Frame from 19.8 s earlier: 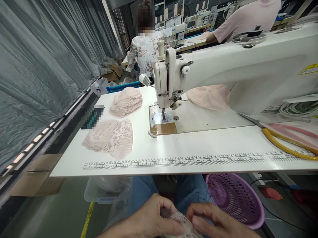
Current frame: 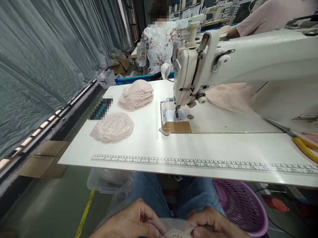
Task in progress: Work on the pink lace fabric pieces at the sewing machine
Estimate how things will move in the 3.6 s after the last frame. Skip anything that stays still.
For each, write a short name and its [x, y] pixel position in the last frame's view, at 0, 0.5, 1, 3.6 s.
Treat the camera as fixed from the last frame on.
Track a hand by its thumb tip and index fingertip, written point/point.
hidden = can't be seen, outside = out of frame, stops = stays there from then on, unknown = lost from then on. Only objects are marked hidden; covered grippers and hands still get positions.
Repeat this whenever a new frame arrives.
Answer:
pink lace fabric piece: [177, 232] [182, 233] [181, 232] [180, 237]
left hand: outside/[166, 233] outside/[179, 234] [167, 233]/[176, 228] outside

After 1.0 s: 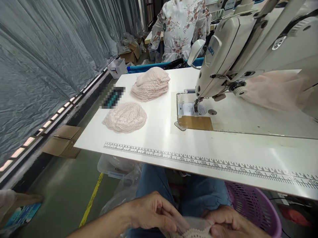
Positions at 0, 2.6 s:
left hand: [181, 231]/[187, 225] outside/[188, 235]

